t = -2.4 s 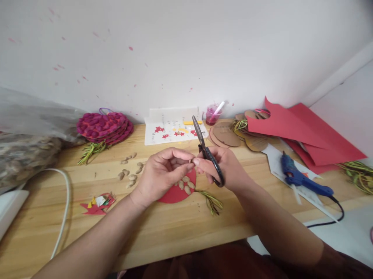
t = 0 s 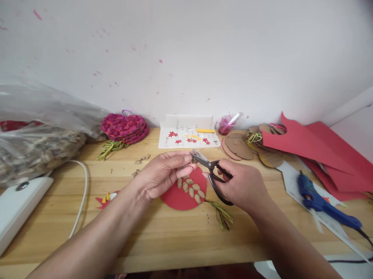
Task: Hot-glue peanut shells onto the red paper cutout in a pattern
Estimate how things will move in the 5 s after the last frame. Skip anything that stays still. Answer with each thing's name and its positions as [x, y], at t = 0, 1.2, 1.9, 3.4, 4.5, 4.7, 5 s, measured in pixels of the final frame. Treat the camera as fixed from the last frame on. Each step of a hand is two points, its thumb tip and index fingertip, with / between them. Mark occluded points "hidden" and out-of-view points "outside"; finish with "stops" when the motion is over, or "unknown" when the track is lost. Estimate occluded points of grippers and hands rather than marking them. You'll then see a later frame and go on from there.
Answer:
black-handled scissors: [210, 166] [221, 174] [223, 174] [230, 173] [236, 167] [233, 166] [232, 162]
peanut shell half: [192, 157] [201, 173] [201, 173] [205, 172] [205, 168] [208, 171] [211, 176]
left hand: [189, 160]/[191, 155] [198, 171]/[200, 168] [199, 172]/[198, 168] [210, 176]/[207, 166] [207, 174]/[205, 163] [206, 178]/[206, 168] [207, 183]/[210, 175]
right hand: [207, 175]/[226, 180] [219, 182]/[235, 183] [221, 178]/[237, 183] [234, 182]/[241, 183] [229, 180]/[228, 178] [216, 183]/[219, 187] [213, 179]/[213, 178]

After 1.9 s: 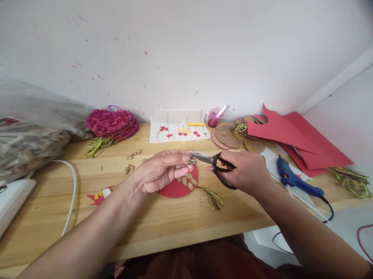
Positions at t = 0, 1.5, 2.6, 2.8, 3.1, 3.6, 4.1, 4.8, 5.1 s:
black-handled scissors: [213, 161] [220, 161] [224, 153] [221, 152] [219, 148] [219, 157] [226, 161] stops
peanut shell half: [192, 160] [195, 158] [195, 155] [197, 157] [201, 162] [199, 168] hidden hidden hidden
left hand: [190, 160]/[189, 156] [199, 161]/[197, 153] [197, 160]/[194, 150] [196, 164]/[196, 154] [198, 168]/[200, 160] [197, 171]/[202, 166] [162, 224]/[170, 223] [159, 217]/[164, 221] [158, 218]/[165, 221]
right hand: [211, 165]/[225, 168] [223, 169]/[230, 170] [217, 165]/[218, 164] [206, 167]/[209, 172] [203, 164]/[203, 164] [210, 168]/[213, 166] [226, 172]/[227, 167] stops

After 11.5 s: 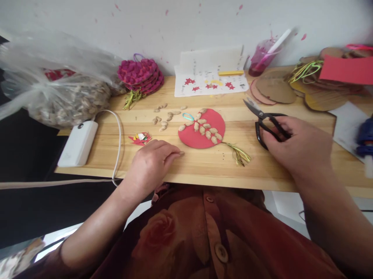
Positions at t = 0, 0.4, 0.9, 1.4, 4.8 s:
black-handled scissors: [261, 116] [261, 116] [265, 117] [271, 114] [312, 76]
peanut shell half: [182, 153] [180, 154] [183, 154] [182, 152] [217, 87]
left hand: [178, 154]/[179, 154] [178, 154]/[179, 155] [180, 153]/[179, 155] [178, 152]/[179, 153] [215, 92]/[213, 93]
right hand: [263, 131]/[266, 122] [262, 131]/[265, 121] [265, 130]/[272, 121] [278, 124]/[283, 116] unknown

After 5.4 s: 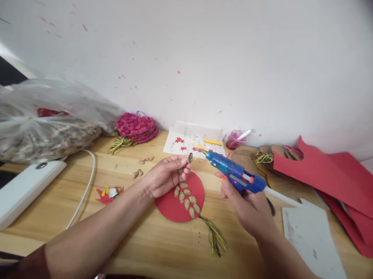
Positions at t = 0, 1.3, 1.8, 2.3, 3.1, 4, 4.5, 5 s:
blue hot glue gun: [236, 173] [235, 178] stops
right hand: [224, 179]/[219, 176] [224, 185]/[220, 193] [224, 185]/[221, 192] [224, 185]/[225, 195] [224, 185]/[222, 193] [224, 185]/[222, 194] stops

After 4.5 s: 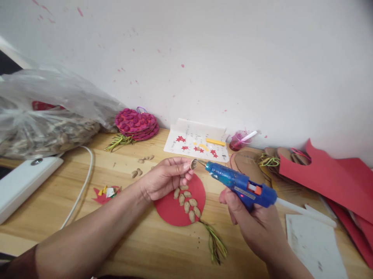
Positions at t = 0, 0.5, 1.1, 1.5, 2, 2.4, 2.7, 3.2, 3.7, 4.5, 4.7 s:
peanut shell half: [194, 164] [193, 162] [192, 160] [192, 160] [192, 160] [192, 160] [192, 160] [192, 161] [192, 160] [190, 158] [195, 166]
blue hot glue gun: [239, 184] [241, 185] [235, 189] [235, 189] [236, 189] [237, 189] [236, 188] [236, 187] [234, 187] [240, 179] [240, 168]
right hand: [228, 192]/[224, 201] [226, 193]/[226, 203] [222, 197]/[228, 212] [223, 197]/[230, 212] [224, 196]/[232, 209] [225, 196]/[233, 208] [225, 195]/[229, 206] [224, 195]/[232, 208] [223, 196]/[223, 195] [229, 186]/[228, 191] [230, 174]/[223, 178]

